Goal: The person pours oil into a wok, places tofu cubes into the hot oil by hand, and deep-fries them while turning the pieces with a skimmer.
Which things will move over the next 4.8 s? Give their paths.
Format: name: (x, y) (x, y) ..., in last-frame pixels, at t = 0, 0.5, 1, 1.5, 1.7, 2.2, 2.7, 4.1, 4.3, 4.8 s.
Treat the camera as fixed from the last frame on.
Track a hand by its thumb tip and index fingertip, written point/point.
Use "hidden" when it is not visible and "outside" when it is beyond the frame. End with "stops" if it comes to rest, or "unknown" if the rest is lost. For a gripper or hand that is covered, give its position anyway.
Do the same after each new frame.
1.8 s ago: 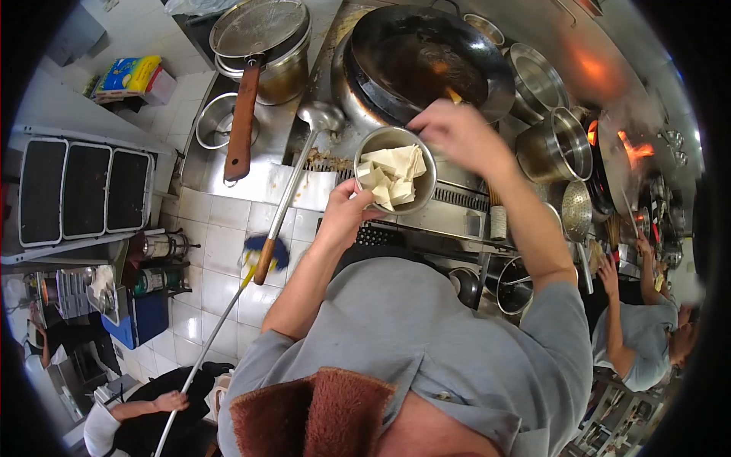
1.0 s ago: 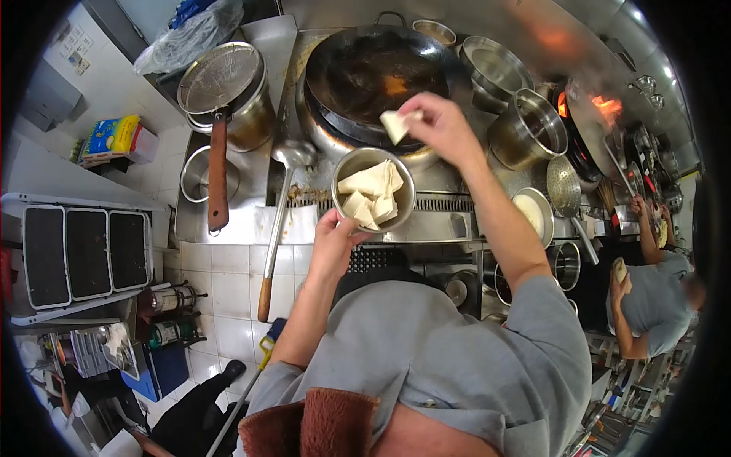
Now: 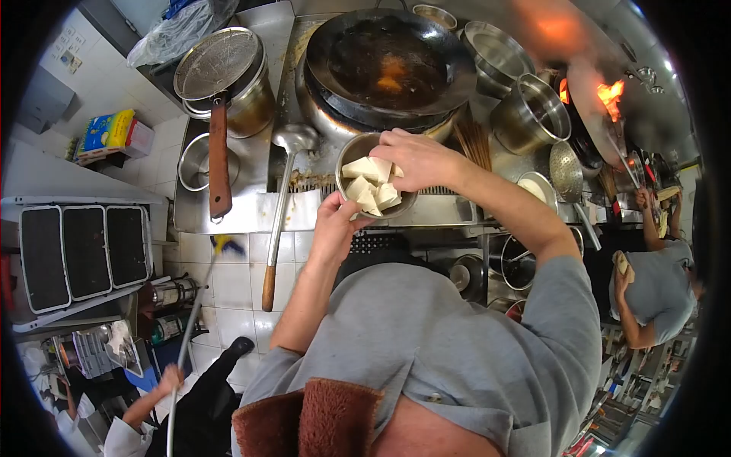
small steel bowl: (375, 176) (382, 177) (389, 178) (391, 174) (391, 176) (391, 166) (379, 173) (379, 166) (378, 171) (385, 185)
white tofu piece: hidden hidden hidden (392, 164) (391, 169) (425, 83) (437, 84) hidden hidden hidden
left hand: (357, 200)/(358, 198) (357, 198)/(362, 180) (357, 200)/(364, 187) (361, 189)/(367, 181) (361, 193)/(363, 189) (360, 191)/(367, 180) (352, 202)/(357, 193) (356, 195)/(359, 184) (358, 196)/(361, 188) (358, 202)/(365, 196)
right hand: (398, 177)/(377, 157) (399, 173)/(376, 161) (411, 177)/(392, 173) (408, 176)/(385, 158) (407, 171)/(387, 160) (426, 86)/(411, 75) (436, 76)/(424, 64) (434, 88)/(438, 82) (387, 159)/(370, 141) (386, 172)/(375, 156)

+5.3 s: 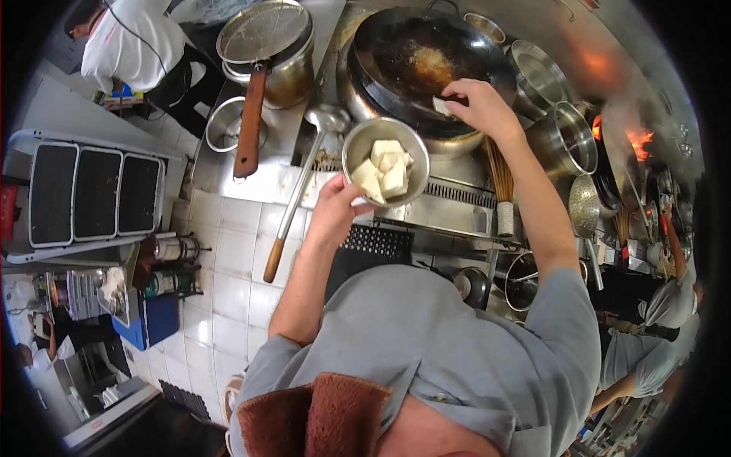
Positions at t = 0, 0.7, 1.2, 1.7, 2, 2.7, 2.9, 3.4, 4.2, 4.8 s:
small steel bowl: (385, 162) (422, 170) (393, 159) (386, 156) (375, 150) (377, 139) (375, 138) (384, 144) (392, 144) (391, 148)
white tofu piece: hidden hidden (402, 181) (452, 106) (468, 103) hidden hidden hidden hidden hidden
white tofu piece: hidden hidden hidden hidden hidden (394, 159) (456, 90) hidden hidden hidden
white tofu piece: hidden hidden hidden hidden hidden hidden hidden (394, 161) (463, 109) hidden
left hand: (363, 186)/(368, 177) (401, 193)/(403, 189) (370, 179)/(378, 171) (358, 175)/(367, 164) (350, 175)/(358, 162) (364, 167)/(368, 162) (357, 166)/(362, 159) (360, 169)/(369, 163) (369, 170)/(368, 168) (373, 173)/(371, 173)
right hand: (450, 107)/(447, 95) (421, 174)/(408, 163) (408, 195)/(396, 172) (451, 114)/(453, 102) (471, 105)/(477, 96) (396, 160)/(390, 153) (447, 91)/(448, 84) (398, 173)/(396, 152) (469, 121)/(464, 105) (391, 170)/(372, 153)

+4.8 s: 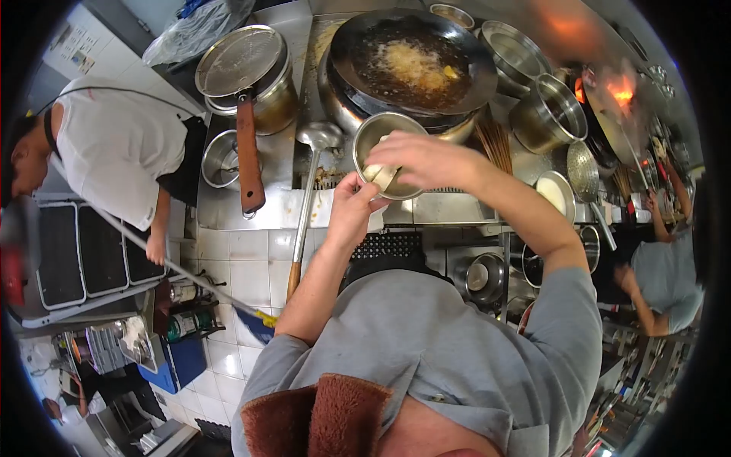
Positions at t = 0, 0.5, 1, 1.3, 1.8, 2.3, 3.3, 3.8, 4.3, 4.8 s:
small steel bowl: (391, 155) (393, 158) (388, 148) (383, 148) (361, 157) (375, 147) (384, 155) stops
white tofu piece: hidden (396, 173) (401, 160) (409, 167) (429, 104) hidden hidden hidden hidden hidden
white tofu piece: hidden hidden hidden hidden (368, 179) (388, 171) hidden hidden hidden hidden
white tofu piece: hidden hidden hidden hidden hidden hidden (387, 163) (405, 111) hidden hidden
left hand: (377, 183)/(376, 184) (377, 186)/(371, 189) (374, 178)/(369, 181) (370, 178)/(367, 180) (347, 189)/(348, 183) (366, 179)/(366, 179) (373, 187)/(370, 188) (373, 184)/(371, 185) (373, 185)/(368, 187) (375, 186)/(376, 178)
right hand: (395, 177)/(374, 165) (408, 195)/(401, 184) (406, 172)/(403, 147) (414, 174)/(401, 148) (427, 98)/(426, 95) (393, 176)/(394, 157) (401, 170)/(384, 152) (412, 121)/(402, 106) (420, 142)/(406, 129) (401, 190)/(396, 176)

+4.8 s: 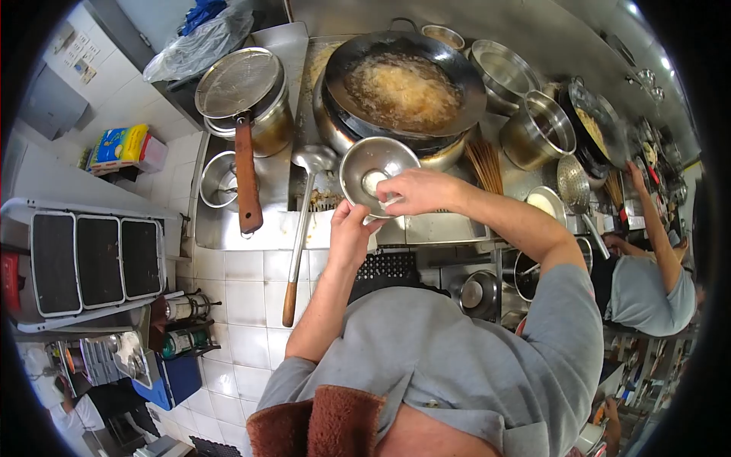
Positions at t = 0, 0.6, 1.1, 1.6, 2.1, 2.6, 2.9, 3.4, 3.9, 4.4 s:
small steel bowl: (379, 176) (347, 183) (476, 292) outside hidden hidden hidden hidden hidden hidden
white tofu piece: (387, 199) (385, 121) hidden hidden hidden hidden hidden hidden hidden hidden
left hand: (368, 208)/(369, 200) (341, 211)/(340, 211) (445, 301)/(458, 286) outside/(441, 456) (435, 454)/(438, 449) (393, 346)/(394, 343) (345, 306)/(346, 296) (348, 279)/(347, 273) (373, 278)/(373, 273) (377, 279)/(375, 272)
right hand: (393, 211)/(388, 198) (381, 114)/(387, 111) (490, 334)/(481, 328) outside outside (443, 329)/(441, 314) (362, 274)/(341, 262) (355, 247)/(332, 243) (381, 243)/(355, 237) (381, 245)/(355, 239)

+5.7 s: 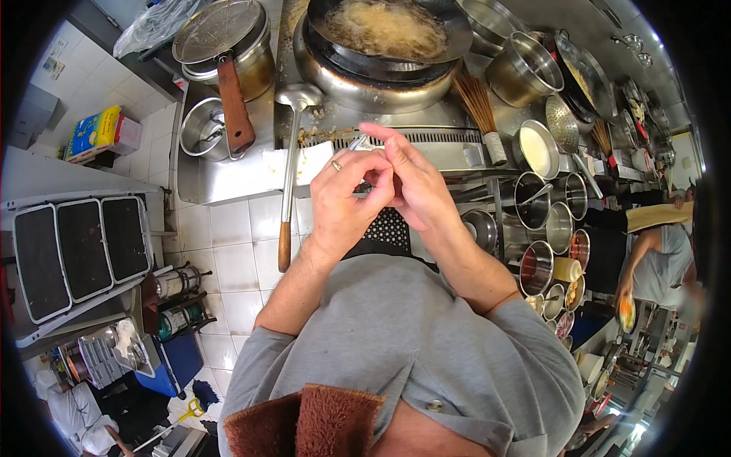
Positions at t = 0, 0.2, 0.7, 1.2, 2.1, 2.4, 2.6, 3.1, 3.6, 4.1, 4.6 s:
left hand: (386, 172)/(383, 165) (387, 169)/(385, 162) (390, 171)/(387, 162) (389, 171)/(387, 163) (374, 173)/(370, 168) (385, 176)/(380, 170) (394, 171)/(386, 165) (384, 166)/(383, 160) (401, 182)/(411, 153) (407, 186)/(416, 158) (408, 184)/(416, 159)
right hand: (395, 135)/(364, 131) (396, 134)/(366, 130) (399, 134)/(368, 131) (398, 137)/(367, 133) (413, 122)/(355, 138) (407, 128)/(359, 139) (405, 133)/(361, 140) (400, 139)/(362, 141) (411, 126)/(369, 130) (418, 130)/(373, 132) (420, 127)/(373, 130)

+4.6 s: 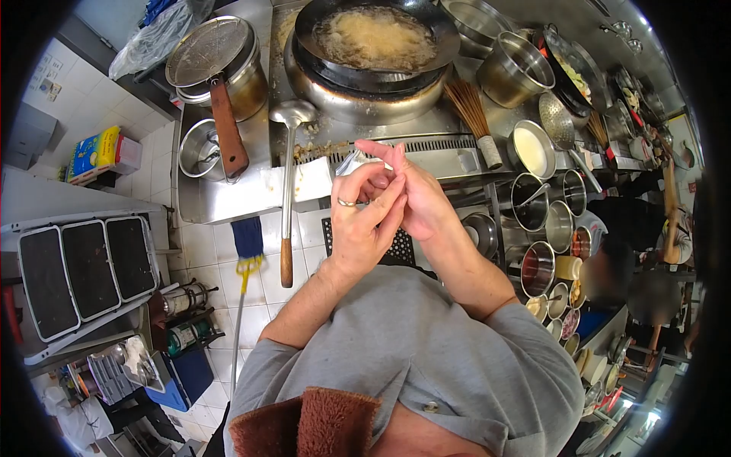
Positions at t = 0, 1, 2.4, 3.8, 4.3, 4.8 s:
wooden-handled mesh strainer: (211, 64) (211, 51) (211, 52) (220, 44) stops
left hand: (397, 200)/(402, 176) (244, 152)/(208, 151) (178, 166)/(206, 150) (251, 68)/(246, 58) (418, 72)/(406, 78) (414, 70)/(402, 78)
right hand: (406, 143)/(360, 148) (229, 112)/(216, 123) (497, 68)/(501, 75) (490, 90)/(486, 86) (476, 97)/(472, 95) (480, 88)/(475, 86)

